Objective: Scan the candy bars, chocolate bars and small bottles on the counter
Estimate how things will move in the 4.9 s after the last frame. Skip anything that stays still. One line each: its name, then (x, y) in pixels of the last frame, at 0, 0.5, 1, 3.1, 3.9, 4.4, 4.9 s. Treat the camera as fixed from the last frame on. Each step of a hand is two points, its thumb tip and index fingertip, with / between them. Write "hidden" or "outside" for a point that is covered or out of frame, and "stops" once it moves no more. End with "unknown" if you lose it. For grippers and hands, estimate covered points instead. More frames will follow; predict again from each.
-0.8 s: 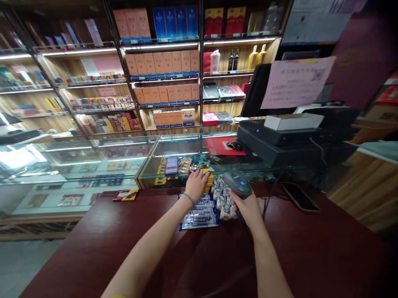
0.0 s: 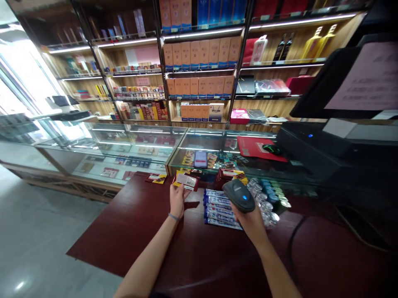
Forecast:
gray handheld barcode scanner: (239, 195) (210, 208) (213, 207) (255, 192) (283, 193) (264, 194) (215, 202)
yellow and maroon chocolate bar: (186, 181) (181, 183) (181, 184) (156, 177) stops
yellow and maroon chocolate bar: (231, 173) (231, 173) (231, 173) (231, 173) (238, 173) (199, 169) (182, 181)
left hand: (184, 184)/(181, 183) (179, 187)/(177, 187) (178, 186)/(176, 187) (181, 180)/(184, 173) (238, 183)/(243, 177) (196, 173)/(196, 170) (180, 184)/(178, 186)
right hand: (228, 203)/(232, 195) (211, 220)/(210, 204) (214, 217)/(214, 205) (246, 199)/(249, 195) (272, 200)/(276, 197) (252, 199)/(255, 205) (215, 212)/(216, 197)

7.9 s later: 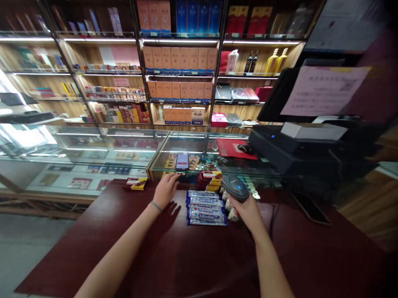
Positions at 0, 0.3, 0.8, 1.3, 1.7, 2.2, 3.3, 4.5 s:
gray handheld barcode scanner: (235, 187) (247, 188) (246, 188) (216, 199) (194, 207) (197, 205) (204, 200) (234, 189)
yellow and maroon chocolate bar: (211, 175) (211, 175) (213, 176) (172, 182) (164, 186) (163, 186) (137, 181) (136, 180)
left hand: (177, 183)/(180, 176) (210, 184)/(213, 176) (215, 185)/(215, 181) (171, 186)/(168, 186) (162, 188)/(160, 189) (163, 188)/(160, 190) (133, 188)/(139, 185) (189, 181)/(192, 174)
right hand: (229, 195)/(232, 190) (239, 194)/(242, 190) (237, 193)/(239, 192) unknown

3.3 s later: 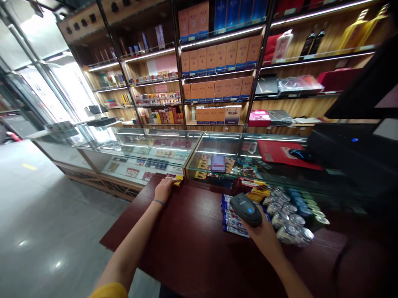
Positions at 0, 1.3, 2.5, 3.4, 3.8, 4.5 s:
gray handheld barcode scanner: (246, 209) (289, 204) (288, 205) (236, 214) (239, 210) (240, 211)
yellow and maroon chocolate bar: (251, 183) (251, 183) (211, 181) (197, 185) (190, 180) (174, 177)
left hand: (172, 184)/(176, 181) (227, 185)/(231, 178) (211, 185)/(206, 181) (196, 187)/(193, 187) (188, 183)/(186, 185) (172, 183)/(176, 180)
right hand: (241, 217)/(245, 205) (281, 211)/(281, 205) (277, 210)/(279, 207) (235, 225)/(234, 211) (236, 220)/(237, 209) (235, 220)/(237, 210)

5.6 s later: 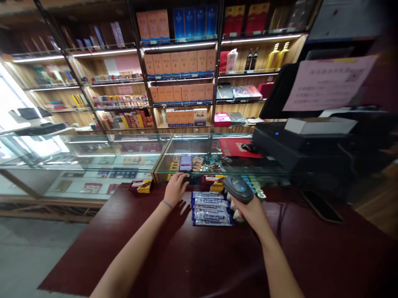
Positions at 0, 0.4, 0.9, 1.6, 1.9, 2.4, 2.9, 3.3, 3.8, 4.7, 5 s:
gray handheld barcode scanner: (237, 189) (253, 187) (250, 187) (214, 196) (197, 210) (200, 208) (201, 205) (203, 204) (203, 203) (243, 188) (257, 187)
yellow and maroon chocolate bar: (214, 178) (214, 178) (215, 177) (166, 188) (166, 187) (165, 187) (144, 181) (140, 181) stops
left hand: (187, 182)/(188, 175) (218, 188)/(223, 178) (212, 185)/(218, 180) (166, 191)/(164, 189) (165, 191)/(163, 189) (165, 191)/(163, 190) (144, 184)/(142, 184) (135, 186)/(140, 181) (140, 190)/(146, 184) (184, 179)/(185, 174) (216, 187)/(216, 179)

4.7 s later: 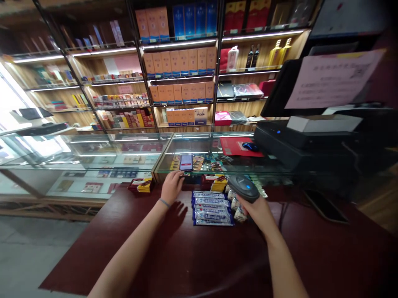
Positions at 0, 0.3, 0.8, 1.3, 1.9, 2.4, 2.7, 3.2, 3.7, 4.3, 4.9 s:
gray handheld barcode scanner: (244, 188) (259, 187) (256, 187) (242, 190) (198, 211) (202, 208) (204, 205) (207, 203) (208, 202) (212, 199) (253, 187)
yellow and maroon chocolate bar: (214, 178) (214, 178) (216, 178) (179, 178) (165, 187) (164, 187) (167, 186) (143, 179) stops
left hand: (184, 179)/(185, 173) (216, 186)/(217, 179) (217, 187)/(221, 182) (179, 183)/(176, 181) (165, 190)/(162, 189) (165, 190)/(162, 188) (166, 190)/(163, 190) (137, 185)/(137, 183) (139, 188)/(143, 186) (143, 187)/(144, 182) (205, 185)/(203, 178)
right hand: (236, 194)/(238, 194) (250, 194)/(254, 200) (247, 194)/(250, 199) (232, 196)/(236, 205) (198, 221)/(197, 205) (200, 218)/(200, 209) (202, 214)/(203, 201) (204, 212)/(205, 200) (204, 211)/(205, 201) (208, 208)/(209, 199) (246, 194)/(248, 194)

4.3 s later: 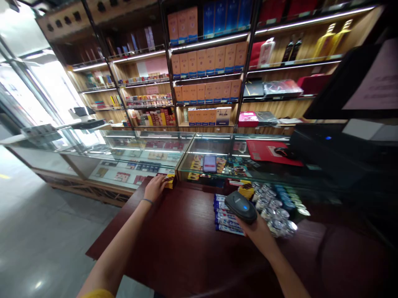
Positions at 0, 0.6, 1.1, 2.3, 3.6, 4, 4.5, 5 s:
gray handheld barcode scanner: (241, 207) (295, 202) (295, 202) (227, 218) (233, 212) (234, 212) (236, 211) (279, 201)
yellow and maroon chocolate bar: (240, 184) (240, 184) (241, 184) (185, 185) (163, 169) (166, 176) stops
left hand: (168, 183)/(168, 178) (232, 190)/(231, 183) (238, 191)/(243, 188) (188, 187)/(185, 185) (158, 176)/(159, 172) (162, 183)/(166, 180) (168, 185)/(168, 179) (205, 181)/(206, 174)
right hand: (236, 216)/(237, 206) (285, 208)/(287, 208) (285, 210)/(289, 211) (228, 230)/(223, 212) (230, 222)/(230, 213) (230, 220)/(230, 215) (232, 220)/(233, 214) (270, 208)/(274, 213)

